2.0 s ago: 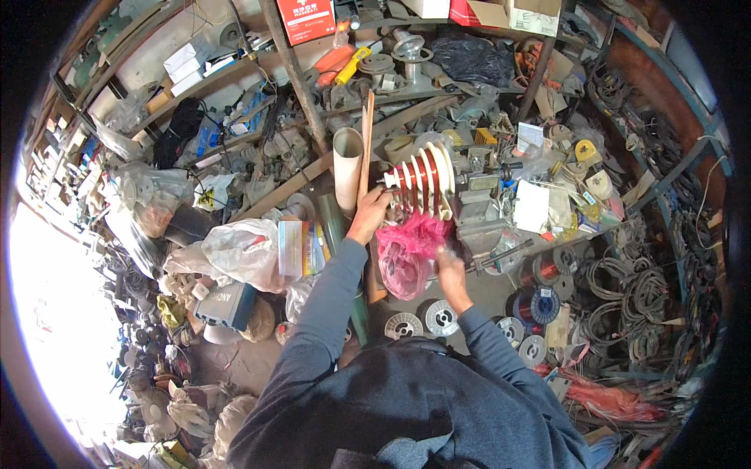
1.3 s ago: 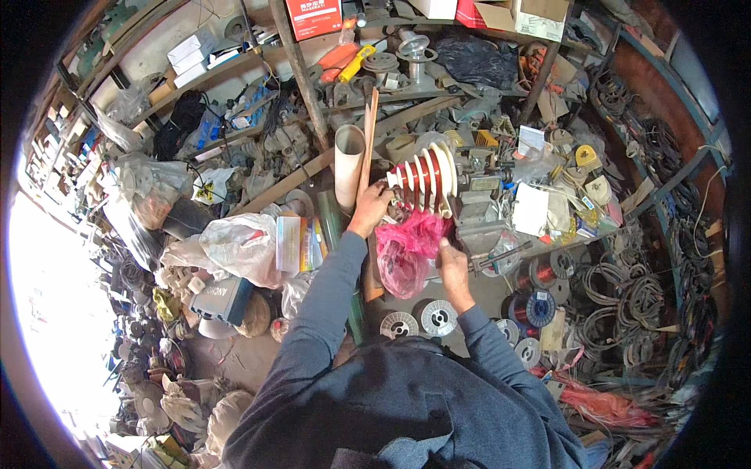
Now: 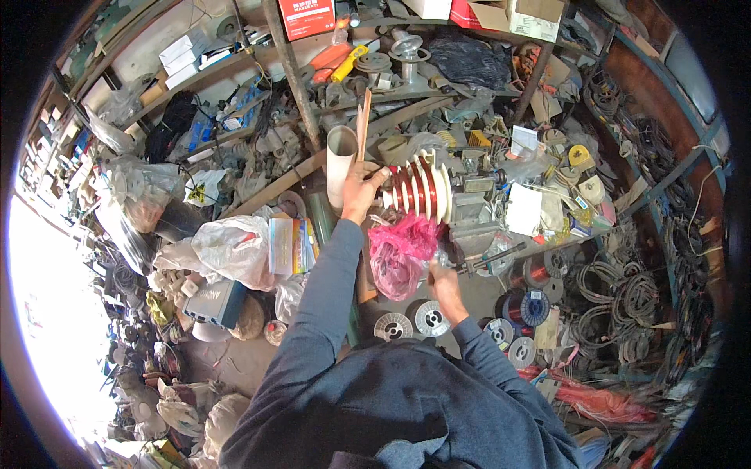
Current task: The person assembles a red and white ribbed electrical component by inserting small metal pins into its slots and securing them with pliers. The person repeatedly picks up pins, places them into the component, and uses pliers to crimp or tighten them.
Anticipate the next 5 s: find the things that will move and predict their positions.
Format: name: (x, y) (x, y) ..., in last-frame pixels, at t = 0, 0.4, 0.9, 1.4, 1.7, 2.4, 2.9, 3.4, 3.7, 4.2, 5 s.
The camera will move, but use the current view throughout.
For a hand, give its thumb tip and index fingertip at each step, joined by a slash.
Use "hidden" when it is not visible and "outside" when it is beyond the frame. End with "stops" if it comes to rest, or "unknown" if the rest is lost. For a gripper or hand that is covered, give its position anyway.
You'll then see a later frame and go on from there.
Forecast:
thin copper wire strand: (435, 256) (440, 235) (439, 232) (434, 254) (441, 228) (443, 270) (498, 255) (457, 248) (448, 251) (445, 240) (443, 234)
left hand: (386, 171)/(378, 169) (391, 197)/(391, 200) (382, 188)/(385, 186) (384, 175)/(369, 180) (382, 190)/(386, 190) (386, 170)/(378, 170) (387, 174)/(383, 174) (383, 187)/(385, 184) (385, 198)/(393, 201) (381, 187)/(383, 184) (379, 192)/(381, 189)
right hand: (433, 257)/(431, 279) (439, 248)/(435, 269) (437, 247)/(431, 265) (430, 252)/(430, 274) (437, 242)/(434, 262) (443, 288)/(443, 309) (521, 268)/(514, 308) (463, 275)/(464, 301) (450, 261)/(447, 285) (445, 260)/(441, 282) (444, 248)/(439, 272)

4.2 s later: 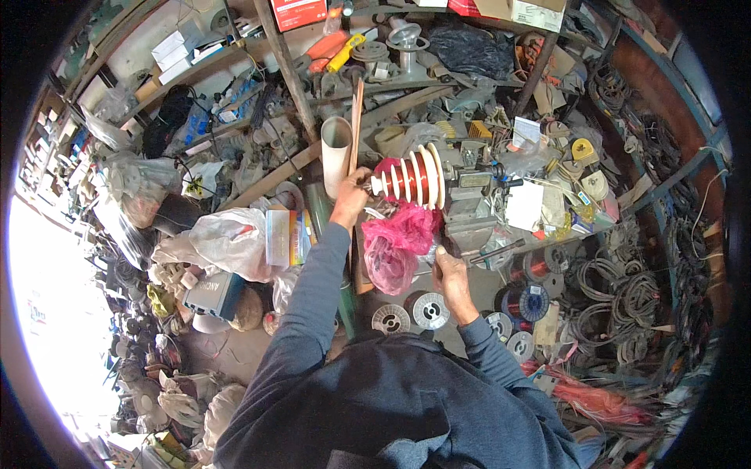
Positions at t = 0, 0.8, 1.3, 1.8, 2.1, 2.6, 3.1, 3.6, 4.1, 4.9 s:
thin copper wire strand: (440, 236) (439, 229) (435, 249) (440, 228) (439, 233) (437, 235) (435, 247) (442, 225) (434, 252) (435, 244)
left hand: (375, 180)/(377, 177) (374, 185)/(375, 181) (371, 162)/(363, 162) (381, 192)/(378, 197) (377, 173)/(375, 169) (378, 178)/(368, 178) (376, 192)/(383, 193) (379, 171)/(379, 168) (374, 167)/(363, 171) (376, 162)/(366, 162)

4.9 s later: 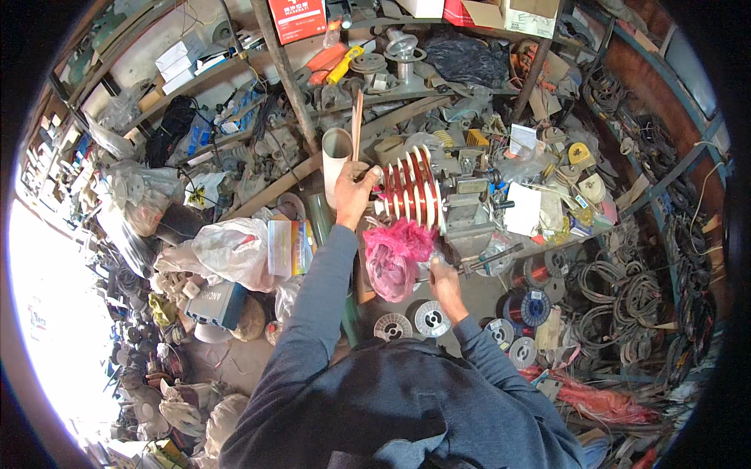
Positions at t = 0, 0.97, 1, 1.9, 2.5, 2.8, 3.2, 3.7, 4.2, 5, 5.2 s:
thin copper wire strand: (435, 251) (437, 239) (435, 245) (436, 244) (436, 247) (436, 239) (437, 238) (435, 259) (440, 233) (438, 231) (435, 259)
left hand: (376, 172)/(366, 171) (375, 196)/(381, 197) (375, 198)/(382, 200) (379, 204)/(381, 209) (377, 197)/(382, 199) (379, 191)/(369, 191) (375, 194)/(381, 193) (375, 173)/(366, 174) (381, 203)/(381, 204) (381, 196)/(376, 198) (374, 176)/(365, 173)

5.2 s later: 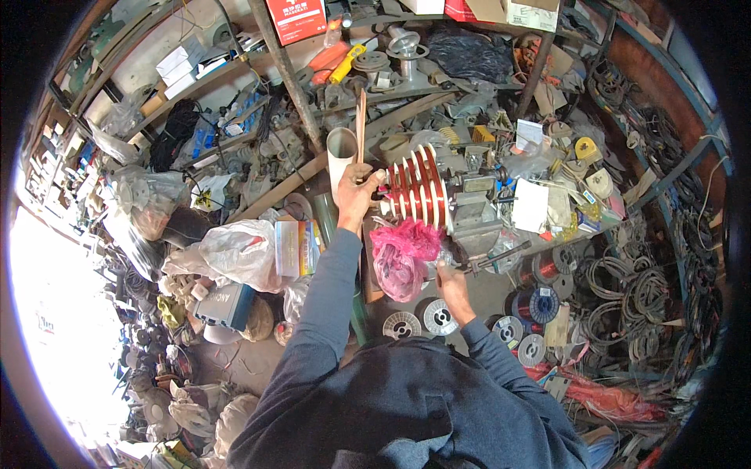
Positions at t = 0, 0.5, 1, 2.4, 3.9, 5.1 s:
thin copper wire strand: (442, 258) (447, 232) (446, 239) (445, 230) (444, 236) (440, 257)
left hand: (379, 175)/(371, 173) (385, 199)/(386, 206) (380, 195)/(386, 192) (383, 187)/(385, 186) (380, 192)/(385, 190) (379, 173)/(369, 177)

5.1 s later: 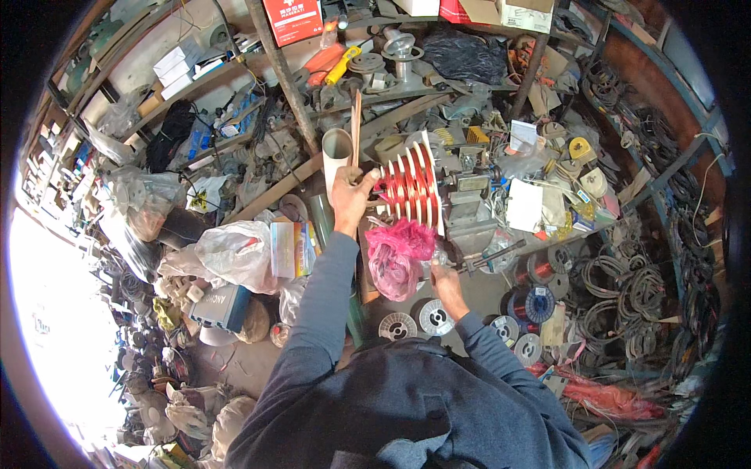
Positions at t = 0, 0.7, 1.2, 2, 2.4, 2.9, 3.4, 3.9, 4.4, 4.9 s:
thin copper wire strand: (435, 257) (438, 244) (439, 250) (439, 237) (439, 230) (439, 231) (438, 254) (440, 238) (440, 232) (439, 253)
left hand: (374, 173)/(364, 177) (377, 177)/(367, 184) (380, 202)/(383, 211) (379, 203)/(382, 204) (377, 180)/(375, 179) (376, 185)/(367, 188) (378, 203)/(384, 206) (378, 181)/(376, 180) (379, 190)/(371, 194) (376, 196)/(385, 200)

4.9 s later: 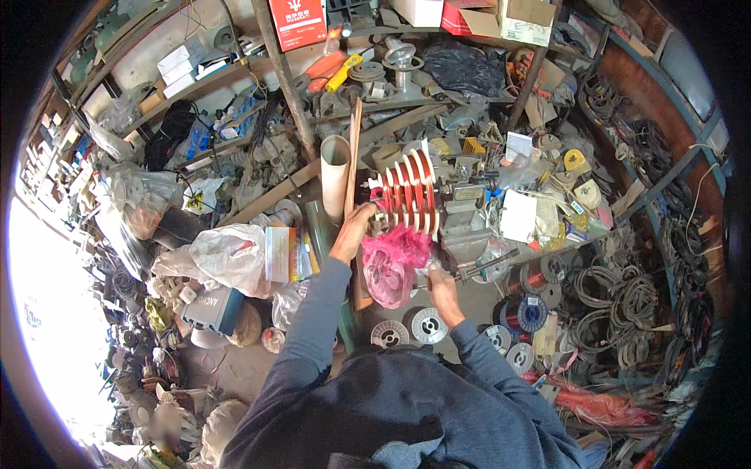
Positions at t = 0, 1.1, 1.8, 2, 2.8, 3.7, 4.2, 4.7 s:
thin copper wire strand: (433, 260) (434, 245) (437, 235) (431, 262) (433, 252) (438, 236) (432, 258) (434, 246)
left hand: (373, 203)/(381, 207) (376, 189)/(369, 195) (377, 198)/(375, 207) (374, 180)/(366, 182) (375, 182)/(370, 181) (374, 199)/(377, 195) (370, 181)/(362, 184) (376, 207)/(380, 216)

